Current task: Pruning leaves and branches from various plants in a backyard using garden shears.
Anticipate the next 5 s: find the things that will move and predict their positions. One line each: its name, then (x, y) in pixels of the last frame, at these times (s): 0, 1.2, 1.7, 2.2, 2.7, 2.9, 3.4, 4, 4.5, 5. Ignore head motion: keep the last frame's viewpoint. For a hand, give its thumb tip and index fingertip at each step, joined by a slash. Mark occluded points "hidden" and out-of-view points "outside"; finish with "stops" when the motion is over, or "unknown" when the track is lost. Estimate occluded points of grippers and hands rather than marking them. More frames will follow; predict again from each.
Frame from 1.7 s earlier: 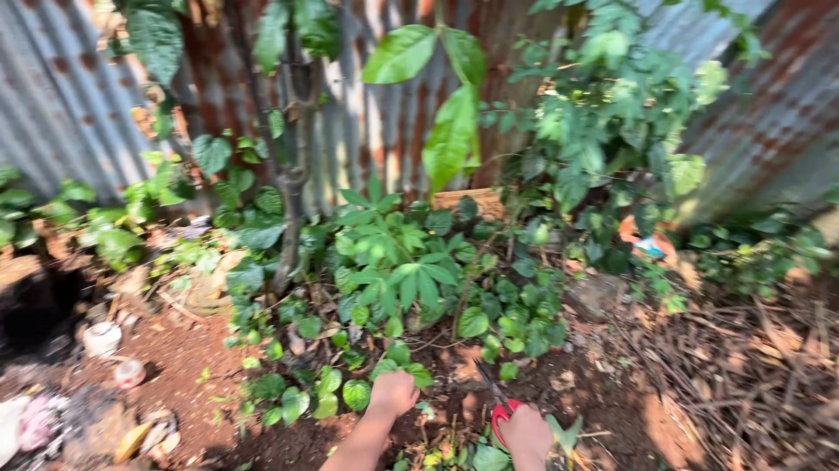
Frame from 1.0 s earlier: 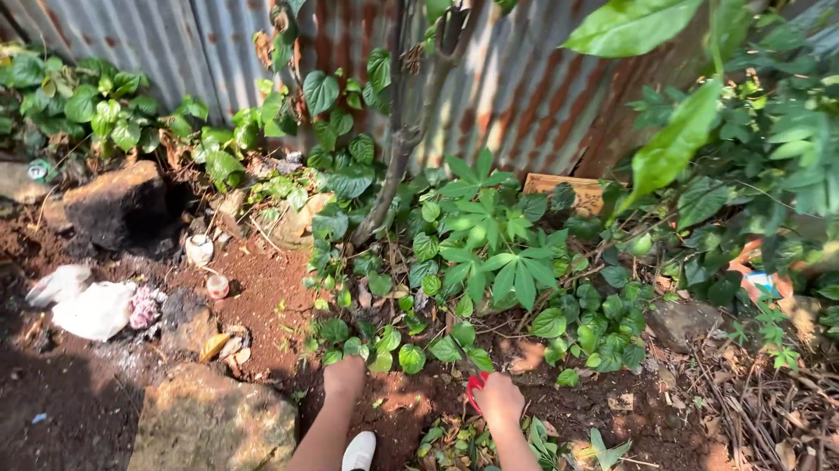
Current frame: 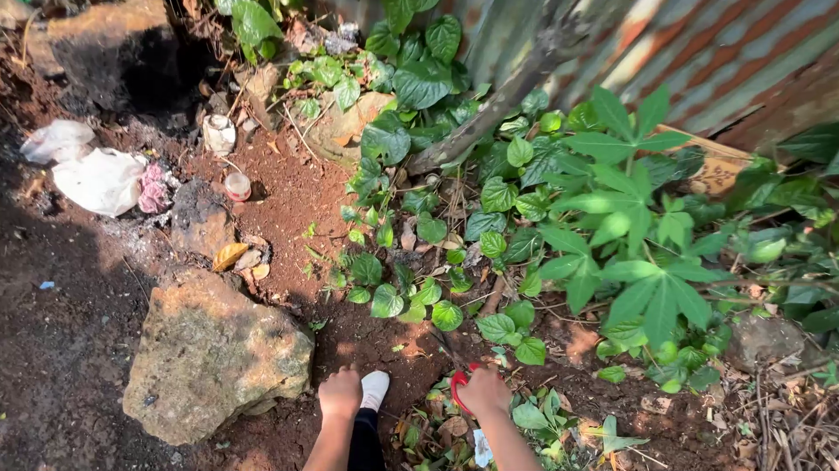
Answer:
red-handled scissors: (459, 379) (430, 326) (441, 320) (445, 326) (433, 333) (422, 337) (416, 336) (429, 336) (433, 339) (431, 350)
left hand: (353, 375)/(353, 375) (401, 325)/(405, 303) (398, 333)/(399, 326) (402, 337)/(404, 330) (390, 353)/(395, 339) (388, 352)/(393, 343) (388, 349)/(388, 341) (380, 330)/(379, 330) (382, 332)/(378, 333) (380, 339)/(377, 339)
right hand: (448, 380)/(479, 377) (427, 324)/(441, 334) (432, 317)/(443, 329) (436, 325)/(454, 342) (426, 330)/(449, 346) (414, 336)/(437, 349) (415, 333)/(431, 341) (425, 334)/(438, 349) (427, 339)/(443, 348) (425, 348)/(438, 368)

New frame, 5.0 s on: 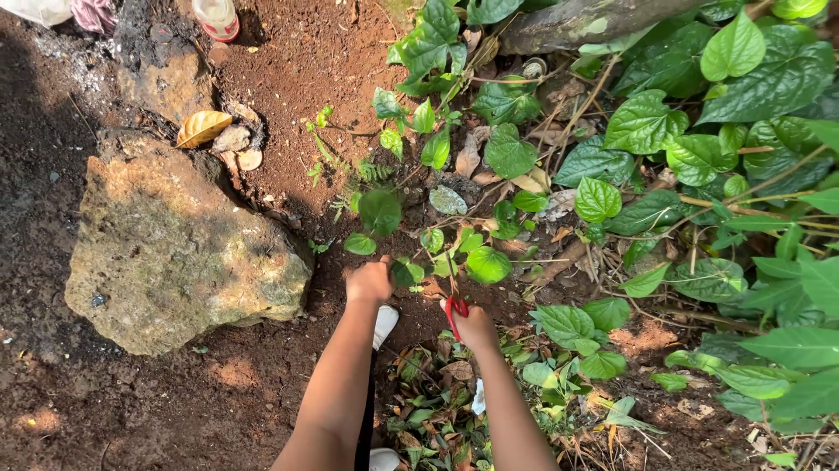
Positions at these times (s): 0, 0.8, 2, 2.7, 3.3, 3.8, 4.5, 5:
red-handled scissors: (455, 304) (464, 383) (444, 378) (439, 393) (437, 397) (440, 400) (437, 409) (454, 391)
leafy vine stem: (426, 251) (412, 299) (398, 305) (379, 304) (384, 299) (393, 324) (386, 318) (405, 326)
left hand: (389, 270)/(385, 268) (385, 368)/(381, 347) (379, 414)/(367, 396) (351, 426)/(342, 400) (332, 426)/(342, 405) (372, 447)/(370, 423) (349, 447)/(342, 421) (363, 406)/(349, 392)
right hand: (447, 299)/(457, 328) (450, 379)/(465, 415) (423, 368)/(462, 404) (418, 391)/(467, 420) (415, 402)/(469, 428) (413, 398)/(466, 425) (413, 405)/(461, 437) (437, 385)/(468, 424)

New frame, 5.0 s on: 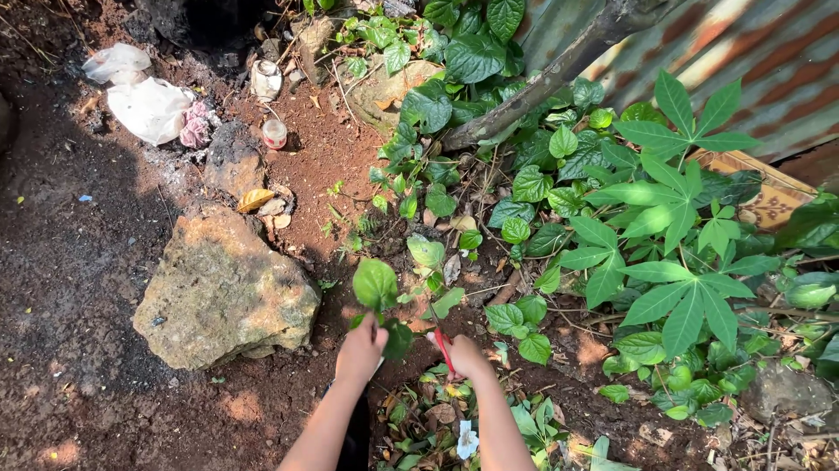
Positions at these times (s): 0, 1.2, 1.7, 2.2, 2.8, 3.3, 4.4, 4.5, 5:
red-handled scissors: (440, 340) (439, 312) (436, 314) (428, 323) (429, 325) (427, 318) (414, 333) (408, 335) (396, 318)
leafy vine stem: (409, 288) (411, 268) (410, 269) (398, 274) (403, 274) (399, 284) (384, 271) (379, 269) (368, 266)
left hand: (386, 333)/(377, 329) (382, 273)/(372, 274) (370, 277)/(364, 278) (389, 312)/(394, 292) (392, 317)/(387, 311) (389, 315)/(387, 312) (350, 310)/(351, 304) (344, 309)/(345, 302) (330, 309)/(331, 305)
right hand: (429, 334)/(451, 364) (437, 311)/(446, 339) (429, 312)/(442, 341) (427, 322)/(441, 339) (423, 325)/(439, 340) (416, 303)/(418, 324) (398, 332)/(428, 356) (394, 340)/(430, 343) (379, 309)/(398, 337)

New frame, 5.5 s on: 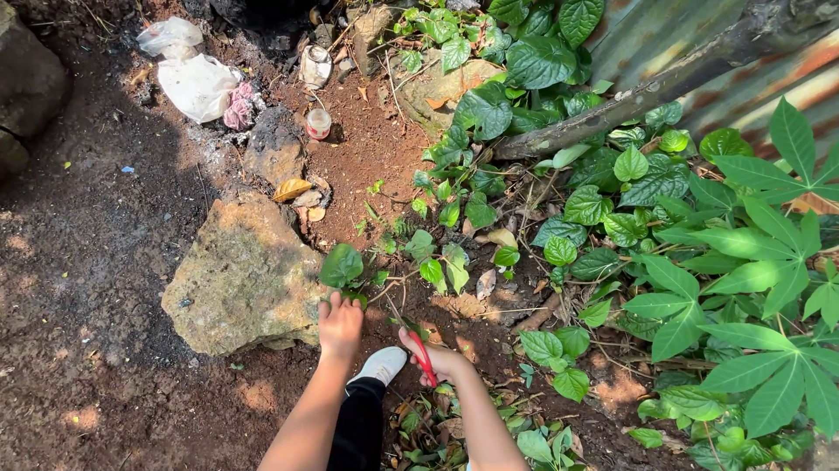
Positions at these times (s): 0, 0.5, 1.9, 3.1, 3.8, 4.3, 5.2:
red-handled scissors: (414, 340) (406, 331) (451, 327) (471, 400) outside outside outside
leafy vine stem: (396, 272) (397, 275) (419, 270) stops
short twig with a green leaf: hidden hidden hidden (427, 347) (481, 461) outside outside
left hand: (349, 323)/(353, 313) (350, 329)/(350, 320) (351, 341)/(354, 334) (418, 348)/(418, 350) (480, 451)/(481, 449) outside outside
right hand: (401, 332)/(410, 359) (389, 318)/(405, 349) (438, 317)/(449, 335) (455, 406)/(493, 396) outside outside outside

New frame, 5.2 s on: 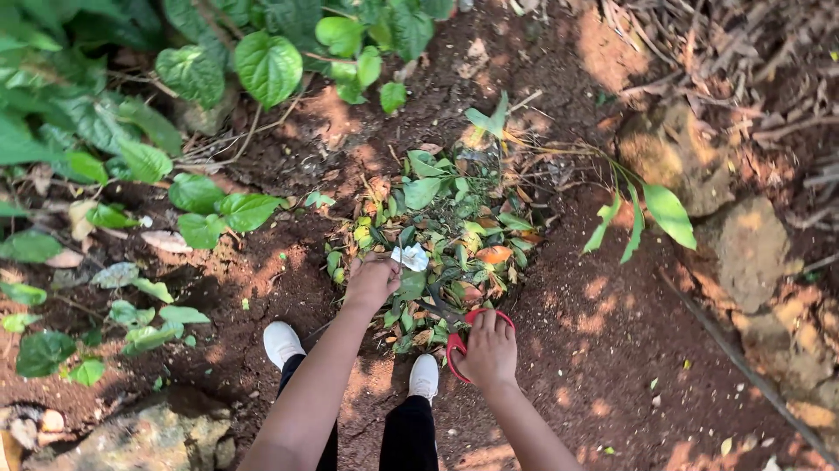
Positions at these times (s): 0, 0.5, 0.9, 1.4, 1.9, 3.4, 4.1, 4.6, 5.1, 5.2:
red-handled scissors: (459, 330) (441, 339) (451, 353) (433, 347) (444, 361) (422, 359) (419, 344) (432, 346) (420, 342) (419, 342)
short twig with a green leaf: (408, 281) (406, 302) (399, 304) (411, 308) (399, 303) (392, 290) (412, 286) (388, 287) (389, 303) (390, 304)
left hand: (397, 286)/(397, 277) (393, 303)/(394, 298) (382, 305)/(387, 298) (397, 312)/(403, 306) (388, 303)/(389, 294) (385, 291)/(383, 290) (399, 301)/(397, 296) (383, 292)/(380, 288) (390, 305)/(388, 302) (388, 305)/(385, 301)
right hand: (456, 348)/(487, 313) (444, 352)/(468, 339) (449, 372)/(481, 345) (427, 367)/(462, 352) (437, 377)/(472, 359) (412, 364)/(445, 367) (415, 354)/(445, 348) (427, 364)/(463, 347) (415, 364)/(447, 353) (415, 363)/(446, 355)

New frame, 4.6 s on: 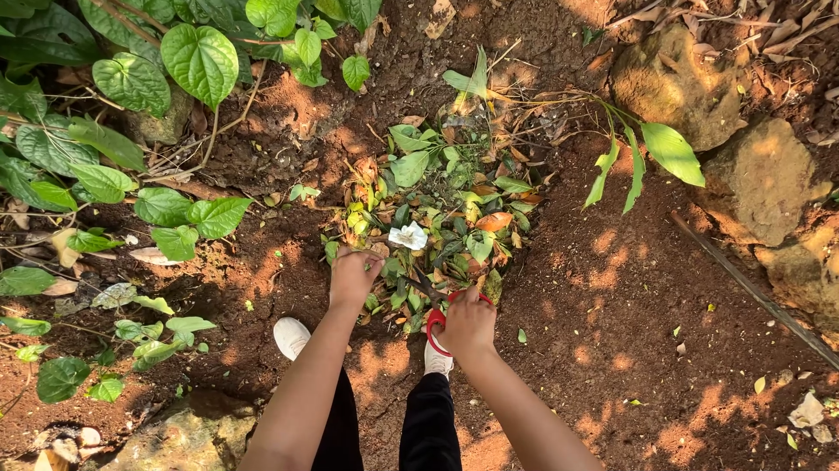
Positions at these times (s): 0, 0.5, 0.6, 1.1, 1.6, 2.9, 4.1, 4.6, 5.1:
red-handled scissors: (438, 311) (425, 309) (426, 310) (443, 316) (432, 319) (443, 327) hidden hidden (325, 196)
short twig with a green leaf: (385, 260) (390, 276) (390, 277) (388, 273) (392, 275) hidden hidden hidden hidden
left hand: (382, 266)/(379, 262) (391, 278)/(388, 275) (389, 278)/(386, 275) (380, 279)/(373, 276) (381, 285)/(379, 281) (398, 284)/(397, 278) (338, 348)/(347, 322) (219, 373)/(226, 341) (135, 363)/(110, 371)
right hand: (435, 330)/(471, 308) (424, 332)/(455, 317) (425, 331)/(455, 319) (437, 332)/(472, 317) (412, 319)/(453, 345) (426, 325)/(461, 342) unknown

